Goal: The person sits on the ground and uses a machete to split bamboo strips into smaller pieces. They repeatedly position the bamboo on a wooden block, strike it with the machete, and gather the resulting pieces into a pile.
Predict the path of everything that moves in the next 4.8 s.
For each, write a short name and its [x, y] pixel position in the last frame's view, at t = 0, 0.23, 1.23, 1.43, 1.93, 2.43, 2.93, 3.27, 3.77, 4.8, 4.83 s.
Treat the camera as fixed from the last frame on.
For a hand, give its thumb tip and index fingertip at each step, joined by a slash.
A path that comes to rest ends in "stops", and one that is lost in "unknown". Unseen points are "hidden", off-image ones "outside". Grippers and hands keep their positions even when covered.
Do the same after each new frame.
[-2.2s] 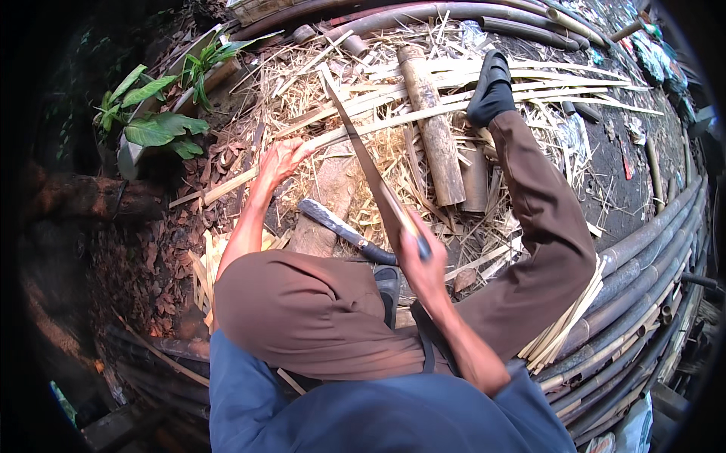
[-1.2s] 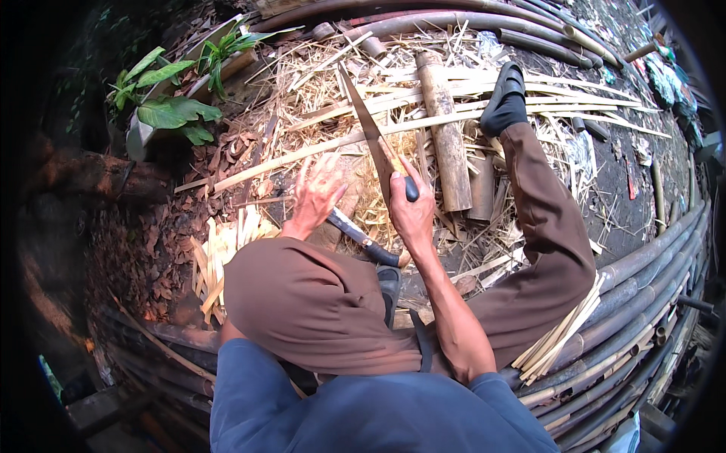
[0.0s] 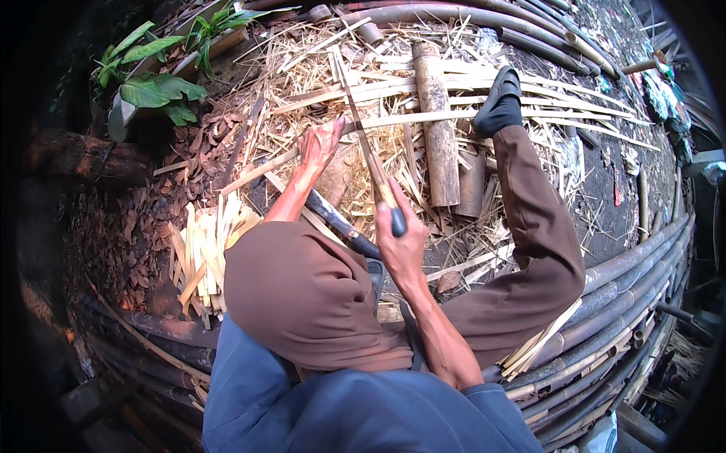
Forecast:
hand saw: [371, 159] [385, 167] [476, 179] [520, 198] [502, 175] [488, 160] [492, 183] [498, 182] [488, 179] [424, 174] [422, 173]
long bamboo strip: [411, 118] [418, 122] [445, 127] [445, 127] [445, 127] [445, 127] [392, 117] [384, 119] [379, 119] stops
short bamboo slat: hidden hidden hidden hidden [281, 239] [317, 227] [283, 121] [269, 122] [263, 127] [253, 155] [259, 150]
left hand: [347, 120]/[338, 135] [356, 123]/[348, 136] [368, 118]/[369, 120] [352, 106]/[358, 108] [221, 151]/[227, 143] [320, 231]/[317, 218] [311, 121]/[308, 100] [298, 129]/[299, 112] [292, 133]/[292, 118] [300, 132]/[300, 121] [288, 138]/[286, 129]
right hand: [388, 210]/[402, 184] [400, 215]/[413, 188] [497, 276]/[507, 239] [537, 304]/[547, 267] [538, 274]/[541, 242] [534, 259]/[535, 230] [528, 263]/[527, 239] [531, 260]/[532, 239] [526, 253]/[528, 234] [487, 250]/[492, 226] [473, 247]/[477, 222]

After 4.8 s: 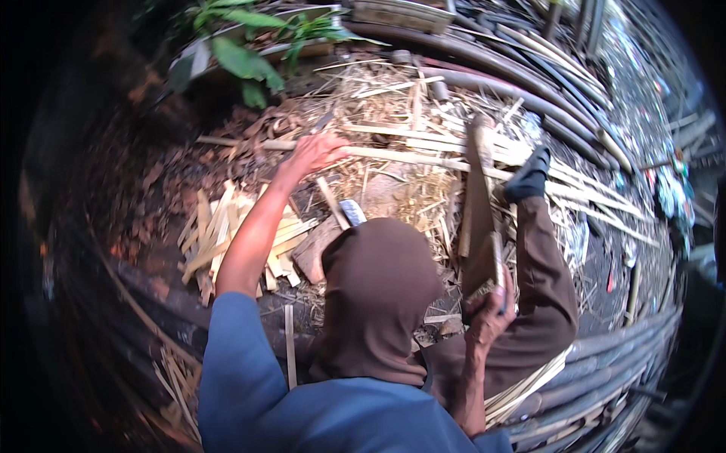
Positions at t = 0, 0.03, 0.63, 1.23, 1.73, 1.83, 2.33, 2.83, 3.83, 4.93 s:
hand saw: [480, 221] [479, 220] [443, 194] [455, 164] [462, 188] [452, 183] [448, 181] [461, 161] [446, 225] [454, 217]
long bamboo strip: [454, 164] [456, 164] [491, 168] [498, 170] [494, 170] [488, 165] [490, 166] [504, 173] [495, 165] [556, 193]
short bamboo slat: [346, 151] [353, 148] [379, 144] [384, 144] [411, 234] stops
left hand: [379, 150]/[380, 140] [367, 150]/[366, 142] [364, 142]/[353, 143] [362, 148]/[356, 139] [410, 187]/[412, 162] [416, 157]/[412, 144] [431, 152]/[418, 156] [439, 152]/[425, 158] [427, 147]/[411, 157] [410, 142]/[409, 156]
right hand: [515, 294]/[520, 277] [505, 289]/[509, 271] [446, 258]/[452, 246] [457, 202]/[463, 193] [465, 248]/[470, 235] [456, 241]/[459, 228] [454, 234]/[460, 222] [460, 209]/[469, 199] [447, 272]/[461, 252] [455, 249]/[468, 229]

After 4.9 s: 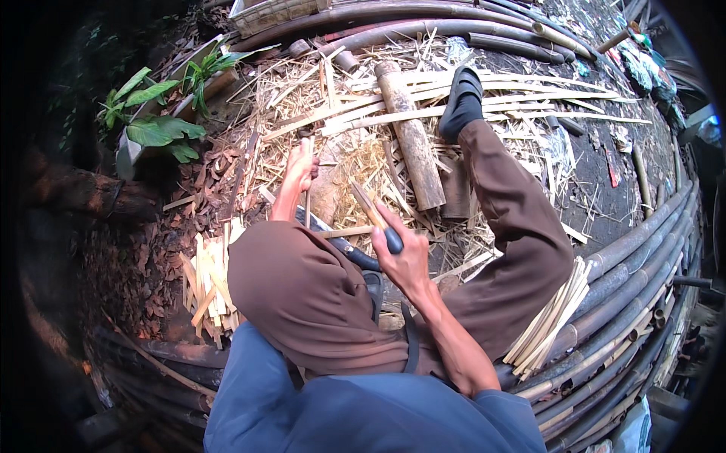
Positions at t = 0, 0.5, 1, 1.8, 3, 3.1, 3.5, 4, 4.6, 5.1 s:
hand saw: [357, 193] [359, 167] [437, 188] [446, 139] [464, 193] [476, 192] [469, 191] [457, 182] stops
long bamboo strip: [431, 112] [431, 112] [433, 117] [332, 143] [381, 149] [383, 146] [398, 138] [382, 146] stops
short bamboo slat: [309, 193] [345, 231] [321, 242] [288, 258] [240, 188] [254, 180] [266, 173] [256, 177] stops
left hand: [309, 137]/[316, 151] [325, 160]/[312, 155] [254, 125]/[265, 124] [255, 213]/[260, 217] [273, 182]/[278, 156] [279, 176]/[286, 158] [294, 157]/[296, 145] [313, 164]/[311, 149] [316, 164]/[311, 153] [314, 166]/[312, 156]
right hand: [373, 224]/[380, 196] [386, 220]/[394, 191] [467, 283]/[476, 249] [505, 257]/[523, 227] [501, 279]/[506, 249] [504, 284]/[510, 254] [501, 279]/[507, 250] [502, 259]/[501, 238] [505, 255]/[506, 235] [496, 255]/[496, 233]

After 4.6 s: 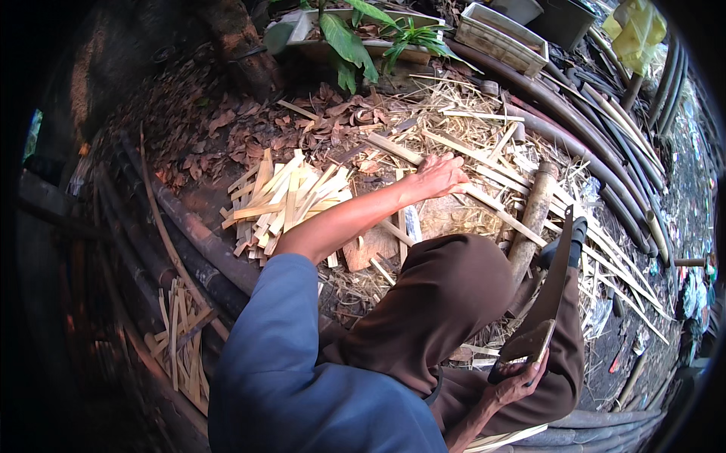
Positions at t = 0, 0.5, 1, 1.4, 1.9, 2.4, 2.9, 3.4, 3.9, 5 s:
hand saw: [547, 294] [546, 292] [512, 231] [504, 228] [510, 223] [506, 214] [497, 250] [512, 219] [502, 231] [621, 319]
long bamboo strip: [516, 224] [513, 223] [533, 234] [530, 232] [534, 234] [534, 231] [530, 232] [535, 236] [548, 242] [492, 221]
short bamboo slat: [437, 170] [436, 169] [419, 170] [420, 168] [419, 168] [429, 265] stops
left hand: [462, 194]/[464, 183] [460, 194]/[461, 185] [456, 189]/[441, 180] [449, 187]/[435, 177] [446, 186]/[438, 177] [478, 203]/[470, 197] [490, 205]/[472, 205] [494, 208]/[475, 208] [483, 210]/[465, 211] [404, 181]/[402, 178]
right hand: [541, 362]/[546, 350] [539, 358]/[544, 343] [506, 284]/[509, 272] [493, 275]/[494, 264] [497, 267]/[504, 257] [499, 256]/[502, 247] [493, 293]/[499, 282] [498, 273]/[508, 263] [499, 269]/[507, 260] [586, 414]/[600, 385]

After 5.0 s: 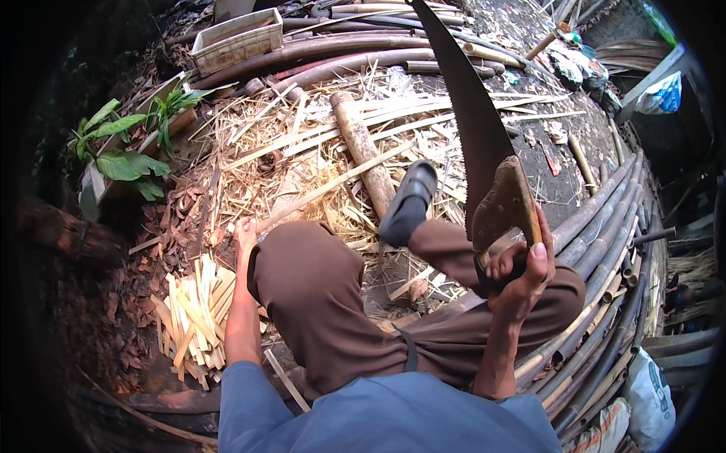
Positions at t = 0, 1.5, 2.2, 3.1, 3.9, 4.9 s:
hand saw: [485, 147] [469, 149] [455, 150] [450, 155] [441, 168] [427, 177]
long bamboo strip: [335, 183] [346, 181] [340, 185] [339, 185] [351, 175] [332, 181]
short tan bamboo slat: hidden [315, 197] [305, 203] [305, 203] [312, 200] [277, 212]
left hand: [255, 220]/[253, 218] [327, 196]/[326, 184] [340, 196]/[340, 182] [340, 197]/[340, 183] [353, 177]/[346, 172] [333, 182]/[321, 191]
right hand: [543, 245]/[534, 210] [530, 209]/[527, 192] [520, 200]/[510, 228] [511, 206]/[506, 200] [494, 220]/[491, 207] [469, 250]/[467, 226]

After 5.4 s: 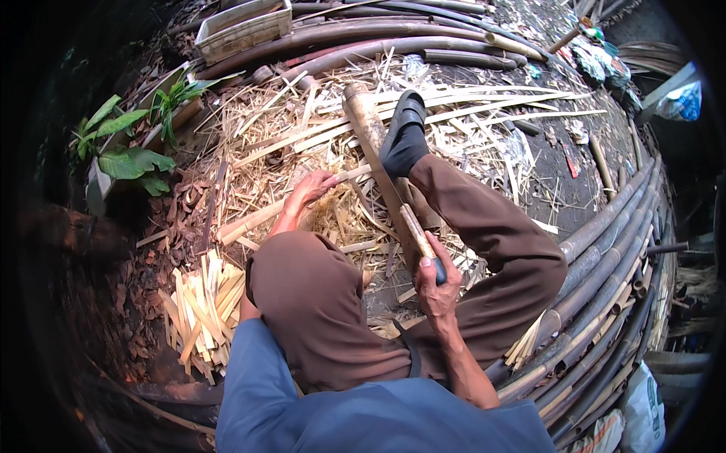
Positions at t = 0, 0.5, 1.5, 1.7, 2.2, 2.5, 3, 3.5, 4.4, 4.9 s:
hand saw: [391, 198] [367, 199] [370, 205] [391, 243] [387, 235] [378, 203] [369, 193] [364, 189] [345, 194] [318, 181]
long bamboo strip: [332, 181] [332, 180] [333, 183] [336, 181] [338, 180] [347, 189] [344, 185] [341, 177] [337, 152] hidden
short tan bamboo slat: [278, 208] [277, 209] [279, 212] [280, 212] [282, 211] [293, 214] [292, 222] [284, 222] hidden hidden
left hand: [341, 176]/[330, 185] [339, 176]/[326, 187] [340, 181]/[328, 192] [341, 178]/[332, 188] [345, 176]/[334, 186] [354, 183]/[344, 196] [349, 183]/[339, 193] [341, 173]/[329, 188] [318, 162]/[314, 173] [283, 158]/[280, 174]
right hand: [424, 259]/[430, 238] [393, 245]/[399, 227] [396, 249]/[399, 230] [428, 299]/[430, 277] [420, 292]/[421, 271] [400, 252]/[405, 234] [397, 243]/[401, 226] [386, 229]/[391, 212] [370, 238]/[376, 216] [343, 219]/[349, 201]

